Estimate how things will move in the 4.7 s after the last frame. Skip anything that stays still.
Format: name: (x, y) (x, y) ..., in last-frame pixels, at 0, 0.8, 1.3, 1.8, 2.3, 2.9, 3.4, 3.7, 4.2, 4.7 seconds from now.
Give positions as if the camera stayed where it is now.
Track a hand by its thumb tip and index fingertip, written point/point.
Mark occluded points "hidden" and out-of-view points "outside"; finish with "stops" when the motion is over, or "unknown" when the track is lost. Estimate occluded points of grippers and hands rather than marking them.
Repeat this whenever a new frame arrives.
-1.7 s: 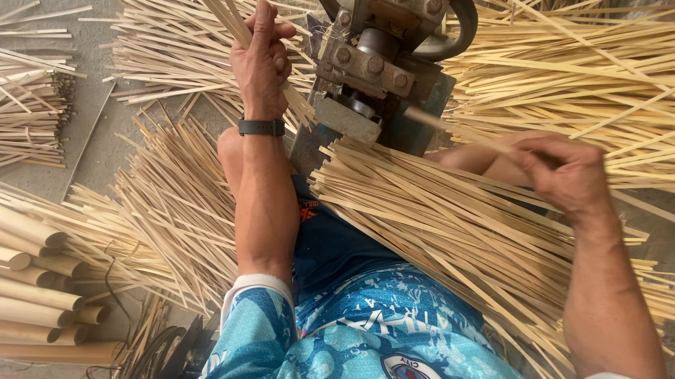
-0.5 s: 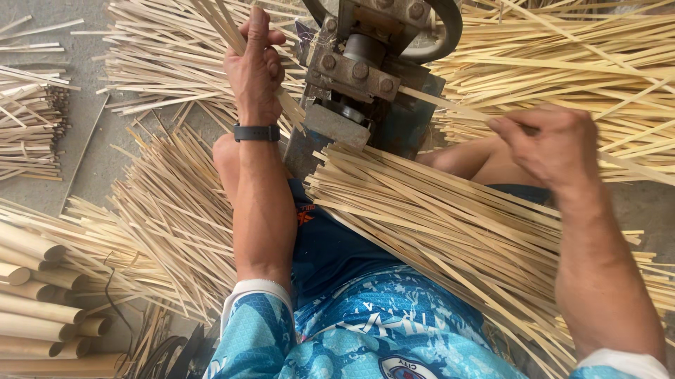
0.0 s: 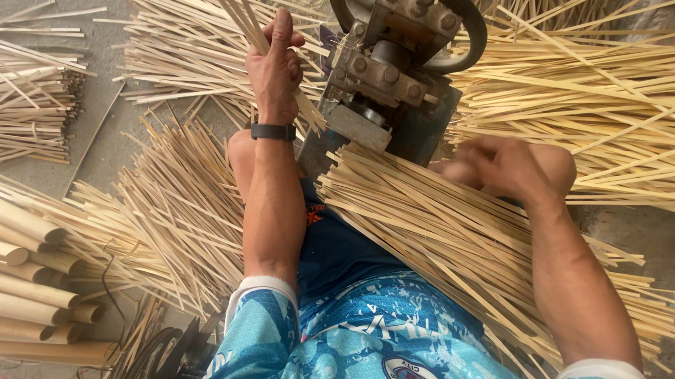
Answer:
small bunch of pale bamboo strips: (264, 51) (273, 51) (276, 51) (270, 47) (274, 43) (225, 53) (243, 43) (240, 58) (228, 81) hidden
thin bamboo strip: hidden hidden hidden (541, 150) (334, 48) hidden hidden hidden hidden hidden
thin bamboo strip: hidden hidden hidden hidden hidden (543, 178) (548, 152) (479, 118) hidden hidden
left hand: (278, 18)/(288, 20) (290, 23)/(299, 20) (292, 25)/(301, 19) (288, 19)/(298, 23) (291, 20)/(308, 23) (224, 21)/(241, 18) (237, 20)/(263, 27) (257, 26)/(261, 44) (224, 55)/(231, 65) (305, 55)/(301, 69)
right hand: (456, 155)/(456, 151) (482, 122)/(489, 121) (454, 194)/(454, 187) (510, 140)/(516, 133) (465, 141)/(468, 128) (527, 191)/(529, 185) (520, 151)/(535, 145) (471, 125)/(483, 117) (471, 186)/(475, 182) (465, 189)/(468, 186)

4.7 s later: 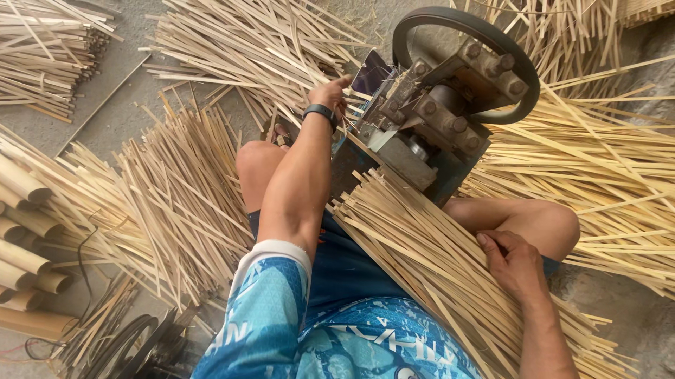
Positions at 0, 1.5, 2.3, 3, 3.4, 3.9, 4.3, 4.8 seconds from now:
small bunch of pale bamboo strips: hidden (248, 167) (261, 306) outside (294, 204) (305, 81) (311, 79) (317, 75)
thin bamboo strip: hidden hidden hidden (566, 267) (559, 210) hidden hidden hidden
thin bamboo strip: hidden hidden hidden hidden hidden hidden (513, 235) (570, 227)
left hand: (350, 75)/(343, 87) (344, 226)/(362, 220) outside outside (392, 199)/(387, 201) (331, 55)/(333, 64) (340, 62)/(331, 72) (352, 62)/(348, 69)
right hand: (482, 236)/(484, 233) (633, 208)/(623, 192) (479, 253)/(480, 239) (556, 262)/(557, 260) (535, 200)/(545, 198) (464, 232)/(466, 219) (503, 230)/(503, 223) (529, 190)/(530, 190)

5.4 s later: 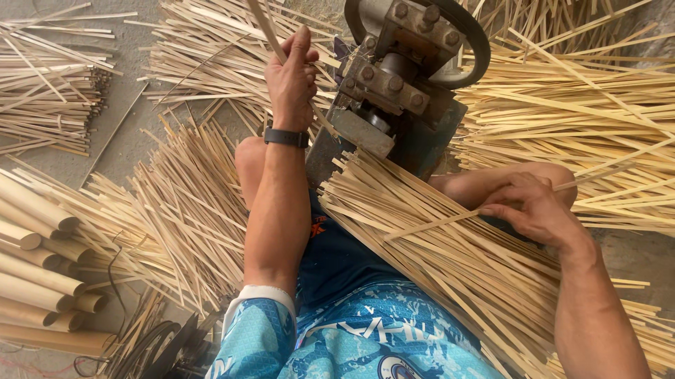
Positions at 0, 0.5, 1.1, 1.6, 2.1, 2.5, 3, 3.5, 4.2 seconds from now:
small bunch of pale bamboo strips: (281, 55) (274, 52) (287, 59) (291, 60) (279, 55) (289, 50) (305, 39) (247, 50) (273, 49)
thin bamboo strip: (506, 204) (546, 164) (475, 134) hidden hidden hidden hidden hidden hidden
thin bamboo strip: hidden hidden hidden hidden (548, 181) (455, 121) (327, 43) hidden hidden
thin bamboo strip: hidden hidden hidden hidden hidden hidden hidden (526, 195) (532, 156)
left hand: (302, 29)/(309, 32) (279, 36)/(289, 40) (298, 37)/(306, 39) (282, 38)/(302, 37) (277, 38)/(295, 33) (311, 38)/(313, 40) (309, 29)/(327, 24) (231, 29)/(245, 22) (270, 31)/(301, 40)
right hand: (483, 213)/(482, 201) (537, 156)/(542, 157) (487, 156)/(500, 146) (460, 202)/(461, 194) (589, 198)/(592, 194) (525, 158)/(533, 158) (467, 204)/(466, 194) (530, 200)/(533, 192) (500, 149)/(508, 142)

